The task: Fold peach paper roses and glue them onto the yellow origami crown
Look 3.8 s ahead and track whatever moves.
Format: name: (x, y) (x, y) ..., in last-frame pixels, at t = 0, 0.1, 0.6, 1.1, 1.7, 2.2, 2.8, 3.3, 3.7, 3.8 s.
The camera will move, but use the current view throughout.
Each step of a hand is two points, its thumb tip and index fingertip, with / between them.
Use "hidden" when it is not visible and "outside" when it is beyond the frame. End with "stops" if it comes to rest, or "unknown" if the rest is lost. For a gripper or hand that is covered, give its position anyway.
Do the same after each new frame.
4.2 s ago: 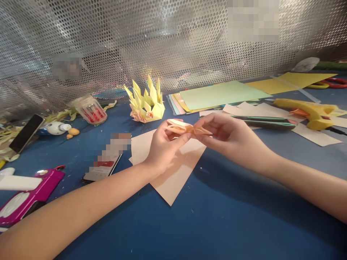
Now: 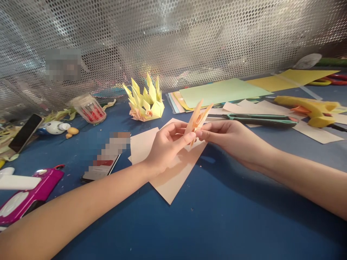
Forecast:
folded peach paper flower: (196, 123) (196, 123) (195, 125) (190, 126) (189, 126) (192, 130) (194, 133) (191, 132) stops
left hand: (199, 132)/(193, 130) (201, 135)/(195, 131) (195, 128)/(193, 135) (194, 128)/(185, 139) (192, 129)/(185, 138) (190, 126)/(189, 133) (195, 131)/(191, 134) (195, 128)/(190, 134) (195, 129)/(191, 136) (195, 129)/(190, 137)
right hand: (194, 133)/(194, 139) (193, 133)/(193, 138) (189, 135)/(195, 139) (186, 145)/(190, 141) (185, 144)/(191, 145) (191, 134)/(190, 133) (191, 134)/(195, 134) (191, 134)/(187, 132) (189, 140)/(186, 137) (190, 139)/(186, 135)

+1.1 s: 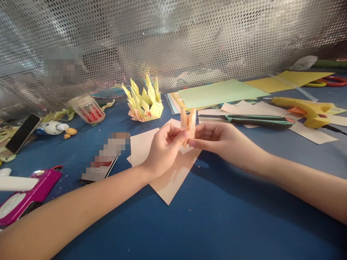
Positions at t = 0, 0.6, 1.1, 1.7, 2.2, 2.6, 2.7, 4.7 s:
folded peach paper flower: (188, 126) (188, 127) (190, 130) (193, 134) (189, 133) (188, 132) stops
yellow hot glue gun: (308, 109) (308, 109) (308, 109) (308, 109) (308, 109) (308, 109) (308, 109) (332, 61)
left hand: (193, 129)/(183, 140) (190, 130)/(184, 138) (188, 127)/(187, 133) (194, 132)/(190, 135) (193, 129)/(189, 135) (194, 130)/(190, 137) (193, 130)/(189, 138) (187, 126)/(187, 123)
right hand: (185, 145)/(189, 142) (183, 145)/(190, 146) (189, 135)/(189, 134) (190, 135)/(194, 135) (190, 134)/(186, 133) (188, 140)/(185, 137) (188, 140)/(184, 136) (300, 85)/(308, 78)

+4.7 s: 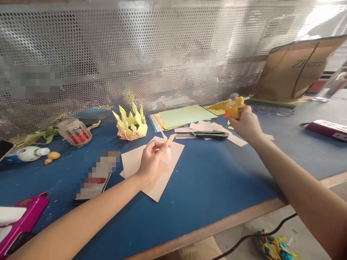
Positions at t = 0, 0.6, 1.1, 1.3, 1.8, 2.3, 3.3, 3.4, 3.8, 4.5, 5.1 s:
yellow hot glue gun: (230, 106) (211, 132) (202, 140) (201, 141) (200, 143) (199, 148) (200, 145) (199, 148) (198, 153) (199, 144) (197, 151)
left hand: (167, 142)/(166, 139) (170, 143)/(166, 150) (171, 142)/(165, 150) (167, 141)/(167, 143) (171, 145)/(165, 150) (170, 145)/(164, 152) (172, 147)/(165, 153) (172, 146)/(165, 152) (171, 145)/(164, 153) (172, 147)/(165, 152) (170, 145)/(164, 151)
right hand: (224, 115)/(227, 111) (200, 139)/(212, 140) (201, 145)/(212, 149) (200, 146)/(207, 147) (199, 146)/(206, 148) (194, 147)/(201, 147) (196, 145)/(202, 145) (195, 147)/(200, 147) (195, 150)/(200, 151) (196, 145)/(202, 144) (194, 149)/(200, 150)

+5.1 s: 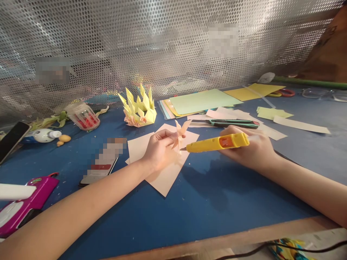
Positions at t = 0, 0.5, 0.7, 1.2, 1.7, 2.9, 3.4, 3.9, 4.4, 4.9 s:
folded peach paper flower: (181, 134) (181, 135) (182, 135) (181, 135) (182, 136) (182, 135) (186, 132) (183, 133) (184, 132) (188, 135)
yellow hot glue gun: (221, 143) (224, 142) (225, 137) (225, 140) (225, 137) (283, 94) (282, 117) stops
left hand: (182, 133)/(174, 141) (182, 135)/(175, 141) (182, 136)/(174, 141) (183, 134)/(174, 141) (186, 134)/(175, 142) (184, 134)/(175, 141) (191, 130)/(179, 138) (182, 128)/(178, 135) (190, 123)/(177, 138) (200, 124)/(186, 134)
right hand: (215, 140)/(222, 141) (216, 138)/(223, 140) (215, 135)/(225, 137) (217, 136)/(224, 139) (219, 132)/(225, 135) (263, 101)/(289, 97) (224, 117)/(226, 113) (187, 131)/(183, 133) (179, 160)/(176, 168) (190, 138)/(185, 143)

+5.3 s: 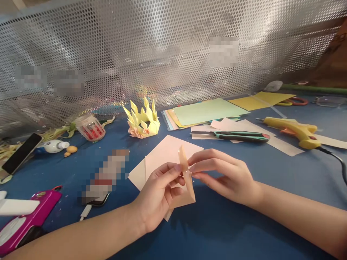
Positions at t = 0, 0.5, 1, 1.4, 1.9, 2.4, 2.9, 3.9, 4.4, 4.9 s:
folded peach paper flower: (186, 172) (182, 170) (188, 159) (199, 142) (192, 152) (190, 156) (191, 163) (190, 168) (189, 167) (187, 169)
left hand: (188, 164)/(183, 169) (185, 162)/(180, 171) (185, 153)/(186, 157) (194, 138)/(196, 141) (190, 146)/(188, 152) (187, 149)/(186, 156) (190, 156)/(187, 163) (185, 165)/(186, 170) (189, 171)/(188, 165) (189, 169)/(188, 171)
right hand: (195, 173)/(190, 176) (188, 175)/(185, 175) (192, 164)/(191, 164) (205, 147)/(204, 147) (197, 156)/(197, 157) (195, 162)/(193, 160) (193, 165)/(196, 166) (191, 173)/(201, 158) (186, 170)/(189, 166) (186, 176)/(186, 170)

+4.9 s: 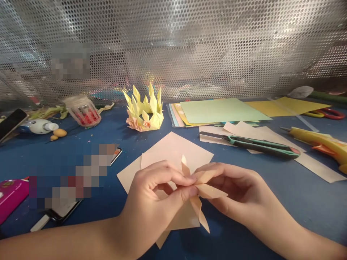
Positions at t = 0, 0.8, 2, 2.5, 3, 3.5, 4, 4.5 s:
left hand: (200, 186)/(201, 192) (204, 198)/(203, 186) (195, 193)/(201, 200) (194, 188)/(198, 194) (202, 192)/(195, 196) (200, 190)/(199, 196) (197, 185)/(196, 191) (203, 176)/(194, 187)
right hand: (197, 199)/(196, 189) (198, 196)/(200, 206) (208, 197)/(199, 201) (206, 200)/(197, 199) (210, 193)/(200, 198) (215, 186)/(205, 196) (213, 185)/(211, 191) (199, 164)/(190, 166)

